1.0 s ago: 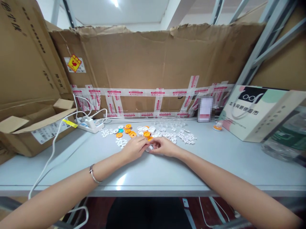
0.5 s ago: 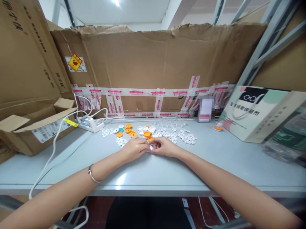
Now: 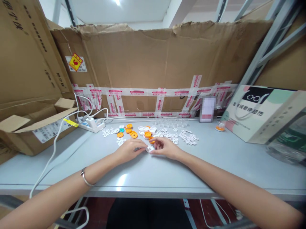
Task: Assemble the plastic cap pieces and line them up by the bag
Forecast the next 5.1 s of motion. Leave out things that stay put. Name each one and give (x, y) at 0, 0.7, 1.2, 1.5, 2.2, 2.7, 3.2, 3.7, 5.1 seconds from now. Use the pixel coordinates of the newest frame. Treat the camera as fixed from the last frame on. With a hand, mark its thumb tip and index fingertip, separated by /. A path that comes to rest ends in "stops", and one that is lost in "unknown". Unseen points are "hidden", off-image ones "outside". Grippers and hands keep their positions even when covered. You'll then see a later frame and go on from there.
left hand: (146, 148)/(149, 149) (144, 151)/(151, 150) (144, 151)/(151, 151) (144, 151)/(150, 151) (142, 148)/(148, 147) (116, 138)/(118, 139) (118, 138)/(119, 139) (125, 137)/(128, 138) (144, 150)/(148, 153)
right hand: (150, 154)/(149, 144) (150, 151)/(149, 148) (150, 151)/(148, 149) (150, 152)/(147, 151) (150, 151)/(146, 152) (150, 151)/(147, 149) stops

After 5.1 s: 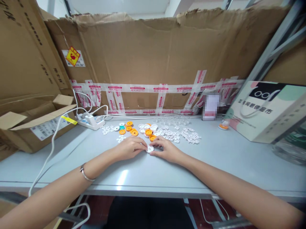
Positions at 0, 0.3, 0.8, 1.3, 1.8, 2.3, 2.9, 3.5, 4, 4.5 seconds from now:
left hand: (144, 148)/(149, 152) (128, 131)/(130, 132) (122, 137)/(122, 137) (121, 135)/(123, 136) (151, 141)/(151, 141) (149, 154)/(150, 146) stops
right hand: (151, 154)/(148, 146) (151, 154)/(148, 147) (151, 154)/(148, 145) (155, 140)/(153, 136) (154, 142)/(153, 142) (155, 149)/(153, 152) (155, 151)/(152, 153) (156, 151)/(155, 154) (156, 148)/(153, 149) (152, 134)/(148, 133)

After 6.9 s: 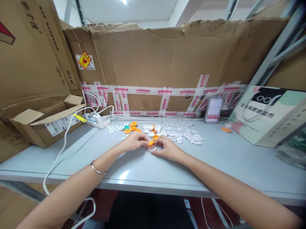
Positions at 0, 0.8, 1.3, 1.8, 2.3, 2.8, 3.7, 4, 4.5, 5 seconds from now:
orange round plastic cap: (151, 144) (154, 146) (155, 148) (155, 147) (152, 151) stops
small white plastic insert: hidden hidden hidden hidden hidden hidden (152, 130) (146, 124) (147, 128) (152, 128)
small white plastic clip: hidden hidden hidden hidden hidden hidden hidden hidden (179, 130) (154, 128)
left hand: (149, 144)/(149, 145) (151, 147)/(153, 152) (149, 148)/(153, 153) (153, 150)/(154, 152) (152, 147)/(152, 147) (150, 140)/(150, 142) (152, 133)/(153, 130) (148, 126)/(147, 125) (149, 130)/(149, 127) (152, 132)/(153, 127)
right hand: (153, 152)/(153, 147) (153, 152)/(153, 147) (155, 153)/(154, 148) (154, 153)/(154, 146) (186, 129)/(187, 130) (183, 127)/(183, 128) (153, 131)/(154, 136) (180, 120)/(180, 121) (179, 130)/(180, 130) (155, 127)/(160, 129)

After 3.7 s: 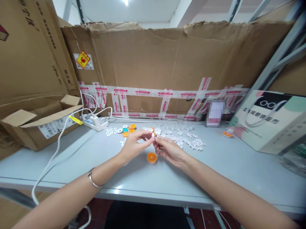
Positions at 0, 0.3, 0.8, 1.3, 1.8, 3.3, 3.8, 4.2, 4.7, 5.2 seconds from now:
small white plastic insert: (153, 135) (146, 129) (148, 133) (152, 133) (152, 132) (155, 133) (155, 136) stops
small white plastic clip: hidden hidden (180, 134) (155, 133) (153, 132) hidden hidden hidden hidden hidden
left hand: (153, 139)/(153, 135) (148, 131)/(147, 129) (150, 135)/(149, 131) (152, 137)/(153, 132) (151, 136)/(153, 132) (154, 137)/(157, 133) (153, 139)/(155, 138) (152, 138)/(154, 136) (152, 139)/(156, 136) (153, 140)/(156, 138)
right hand: (154, 136)/(154, 142) (182, 124)/(181, 125) (180, 134)/(182, 134) (156, 133)/(161, 134) (155, 133)/(158, 133) (159, 133)/(159, 131) (155, 136)/(159, 133) (155, 135)/(155, 130) (157, 135)/(156, 132) (154, 137)/(154, 132)

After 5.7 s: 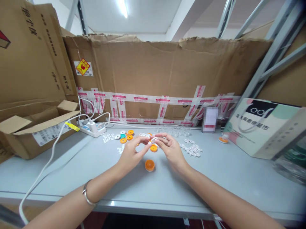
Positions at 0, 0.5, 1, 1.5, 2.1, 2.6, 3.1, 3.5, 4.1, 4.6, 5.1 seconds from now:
small white plastic insert: (153, 141) (148, 144) (148, 143) (149, 144) (148, 144) (148, 143) (151, 147) (149, 143) (149, 147) stops
white perforated plastic disc: hidden hidden hidden hidden (168, 136) (154, 142) (153, 148) (151, 143) (150, 147) stops
left hand: (151, 145)/(152, 142) (149, 145)/(146, 148) (148, 143)/(145, 145) (147, 143)/(144, 145) (148, 144)/(145, 146) (149, 145)/(149, 146) (150, 148)/(153, 148) (147, 144)/(150, 144) (146, 147)/(149, 148) (146, 147)/(147, 149) (146, 148)/(146, 151)
right hand: (155, 139)/(156, 136) (165, 130)/(163, 127) (170, 139)/(166, 138) (170, 139)/(170, 140) (168, 136)/(168, 133) (154, 143)/(151, 140) (153, 143)/(152, 145) (152, 144)/(149, 140) (152, 149)/(148, 144) (151, 149)/(148, 144) (149, 148)/(148, 145)

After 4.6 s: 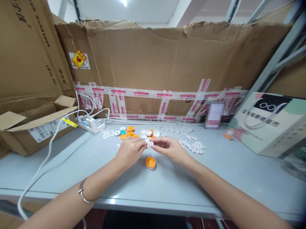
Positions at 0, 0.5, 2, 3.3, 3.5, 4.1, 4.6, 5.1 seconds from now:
left hand: (147, 145)/(148, 147) (147, 146)/(147, 149) (149, 146)/(152, 143) (149, 146)/(150, 144) (150, 146)/(151, 144) (150, 145)/(150, 140) (150, 145)/(150, 141) (148, 145)/(151, 143)
right hand: (152, 147)/(149, 142) (150, 146)/(149, 142) (151, 147)/(149, 141) (153, 147)/(152, 141) (155, 144)/(152, 141) (158, 138)/(155, 140) (155, 140)/(151, 141) (152, 148)/(149, 140)

